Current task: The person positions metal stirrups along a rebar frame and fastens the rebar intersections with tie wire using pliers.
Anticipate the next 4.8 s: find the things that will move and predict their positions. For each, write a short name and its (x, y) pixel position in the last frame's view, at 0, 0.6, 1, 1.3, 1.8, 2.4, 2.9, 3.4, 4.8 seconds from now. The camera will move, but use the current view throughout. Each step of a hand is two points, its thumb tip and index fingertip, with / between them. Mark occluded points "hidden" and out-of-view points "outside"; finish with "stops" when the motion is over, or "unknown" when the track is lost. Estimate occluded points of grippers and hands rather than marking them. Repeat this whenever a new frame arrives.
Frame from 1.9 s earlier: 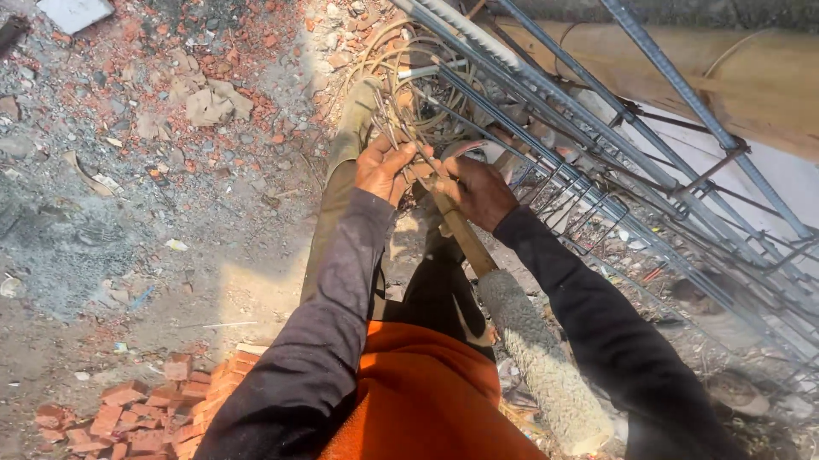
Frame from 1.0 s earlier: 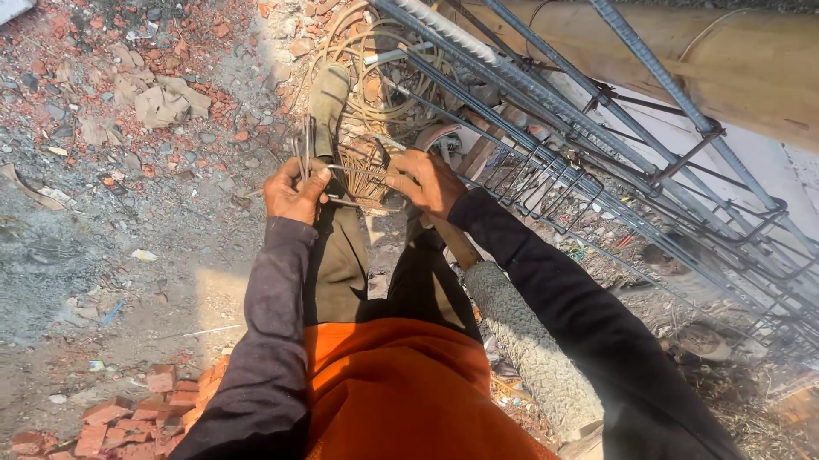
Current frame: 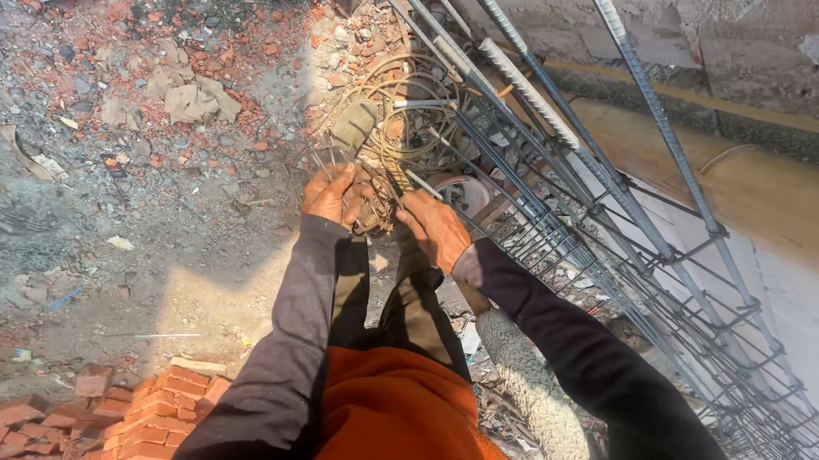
handful of metal stirrups: (335, 172) (392, 131) (402, 96) (432, 98) (435, 132) (450, 149) (424, 143) (455, 174) (384, 169)
left hand: (349, 166)/(352, 167) (399, 160)/(398, 152) (403, 122)/(396, 115) (420, 123)/(418, 116) (427, 153)/(424, 144) (450, 168)/(444, 167) (427, 158)/(429, 155) (461, 196)/(462, 185) (383, 165)/(392, 170)
right hand: (400, 215)/(401, 204) (413, 146)/(410, 157) (473, 168)/(467, 174) (479, 200)/(472, 208) (478, 214)/(476, 215) (469, 185)/(465, 187) (491, 183)/(490, 187) (527, 230)/(522, 234) (427, 222)/(424, 218)

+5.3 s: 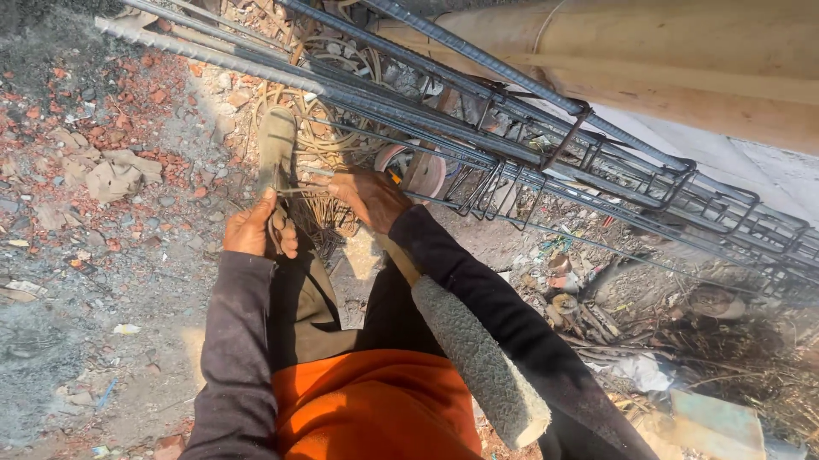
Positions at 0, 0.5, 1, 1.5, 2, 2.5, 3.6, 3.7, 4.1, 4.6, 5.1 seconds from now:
handful of metal stirrups: (284, 198) (288, 190) (298, 196) (277, 154) (298, 135) (298, 132) (232, 144) (227, 148) (229, 178) (257, 151) (213, 145)
left hand: (267, 190)/(275, 221) (258, 192)/(257, 199) (281, 203)/(284, 204) (270, 176)/(271, 176) (281, 148)/(285, 157) (289, 152)/(291, 159) (258, 177)/(248, 164) (261, 179)/(252, 167) (239, 179)/(238, 185) (279, 162)/(269, 157) (237, 173)/(222, 161)
right hand: (330, 189)/(332, 189) (339, 195)/(337, 192) (341, 184)/(333, 178) (312, 113)/(313, 130) (321, 83)/(328, 102) (313, 91)/(327, 107) (259, 115)/(261, 115) (282, 110)/(280, 110) (318, 128)/(327, 138) (321, 132)/(326, 134) (302, 124)/(300, 133)

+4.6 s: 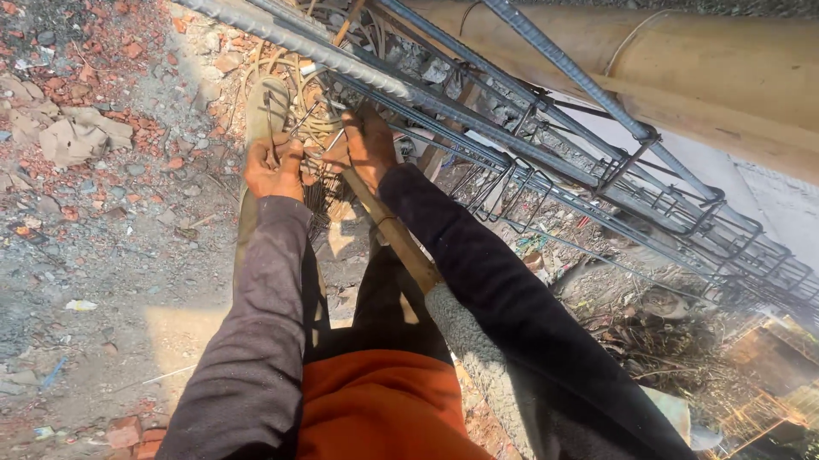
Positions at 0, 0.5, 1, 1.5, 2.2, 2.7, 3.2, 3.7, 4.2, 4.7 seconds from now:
handful of metal stirrups: (273, 130) (239, 124) (282, 136) (251, 173) (317, 157) (329, 164) stops
left hand: (296, 144)/(285, 137) (262, 156)/(247, 142) (286, 158)/(278, 144) (262, 170)/(254, 159) (313, 159)/(319, 149) (342, 169)/(338, 167) (352, 164)/(348, 169) (352, 166)/(348, 168) (351, 164)/(348, 164) (351, 166)/(349, 160)
right hand: (344, 116)/(347, 118) (331, 107)/(326, 116) (306, 89)/(299, 82) (350, 105)/(347, 111) (348, 119)/(355, 119) (360, 154)/(364, 145) (517, 201)/(508, 198) (492, 205)/(491, 198) (500, 203)/(505, 207) (426, 160)/(427, 168)

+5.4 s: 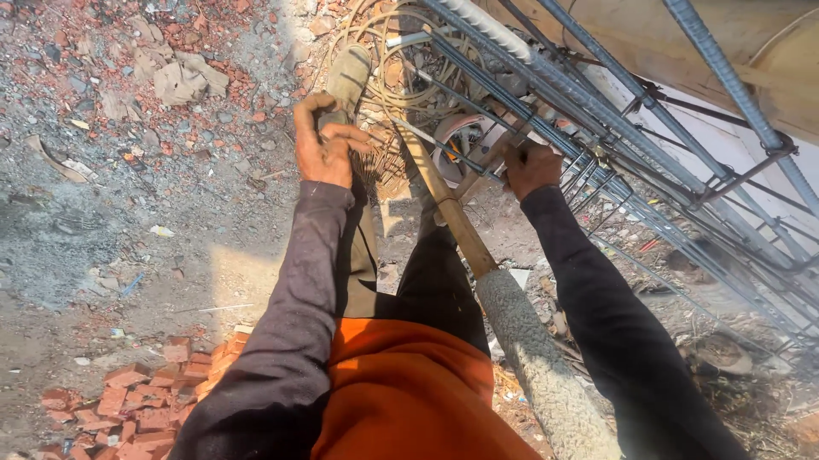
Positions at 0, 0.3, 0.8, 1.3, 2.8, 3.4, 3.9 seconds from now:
bunch of rectangular metal stirrups: (582, 185) (582, 185) (582, 185) (582, 185) (582, 185) (601, 193) (585, 205)
left hand: (333, 144)/(329, 102) (376, 161)/(358, 119) (393, 165)/(392, 142) (374, 125)/(365, 104) (504, 133)/(512, 126) (530, 165)/(539, 166) (546, 198)/(548, 195)
right hand: (505, 146)/(506, 164) (454, 139)/(429, 157) (429, 139)/(426, 151) (431, 146)/(425, 133) (559, 237)/(549, 240) (591, 213)/(616, 221) (570, 217)/(564, 211)

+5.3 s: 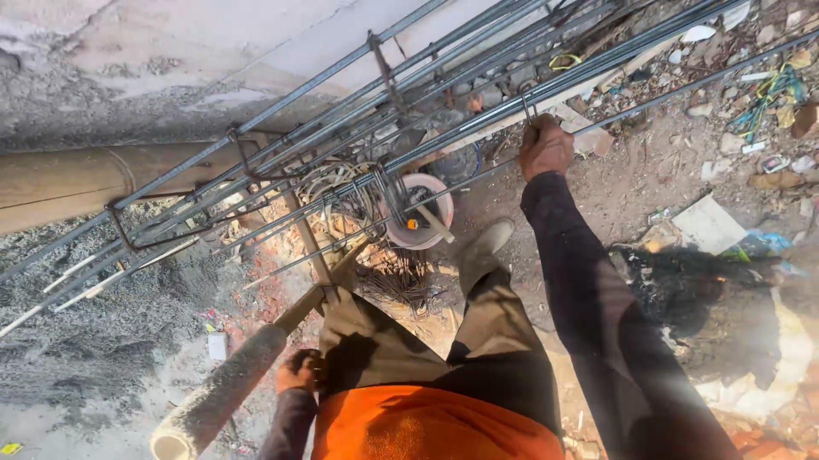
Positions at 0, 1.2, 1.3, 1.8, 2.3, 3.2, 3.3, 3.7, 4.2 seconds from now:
bunch of rectangular metal stirrups: (388, 198) (423, 154) (426, 150) (574, 93) (673, 42) outside outside outside outside
rectangular metal stirrup: (532, 121) (530, 114) (530, 115) outside outside outside outside hidden hidden
right hand: (534, 128)/(535, 124) (539, 122)/(552, 111) (550, 121)/(561, 115) outside outside outside outside outside outside

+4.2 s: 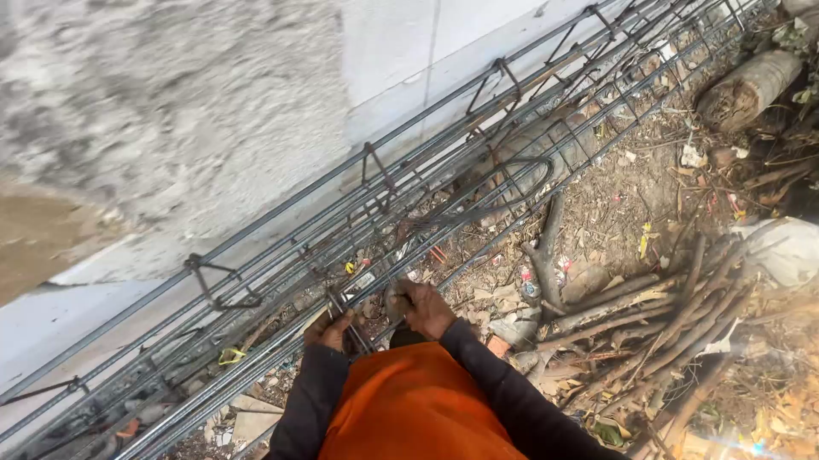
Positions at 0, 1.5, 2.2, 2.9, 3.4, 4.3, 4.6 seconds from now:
bunch of rectangular metal stirrups: (348, 319) (358, 330) (363, 324) (360, 334) (359, 330) (355, 323) (346, 339)
rectangular metal stirrup: (399, 291) (438, 281) (438, 281) (447, 267) (463, 251) (439, 261) (439, 261)
left hand: (347, 315)/(347, 308) (359, 319)/(357, 317) (362, 314)/(360, 315) (361, 329)/(359, 327) (358, 323)/(357, 322) (356, 313)/(354, 314) (347, 327)/(346, 330)
right hand: (399, 300)/(398, 297) (462, 225)/(458, 202) (461, 240)/(465, 236) (458, 269)/(460, 272) (472, 251)/(475, 253) (391, 295)/(395, 291) (358, 341)/(362, 337)

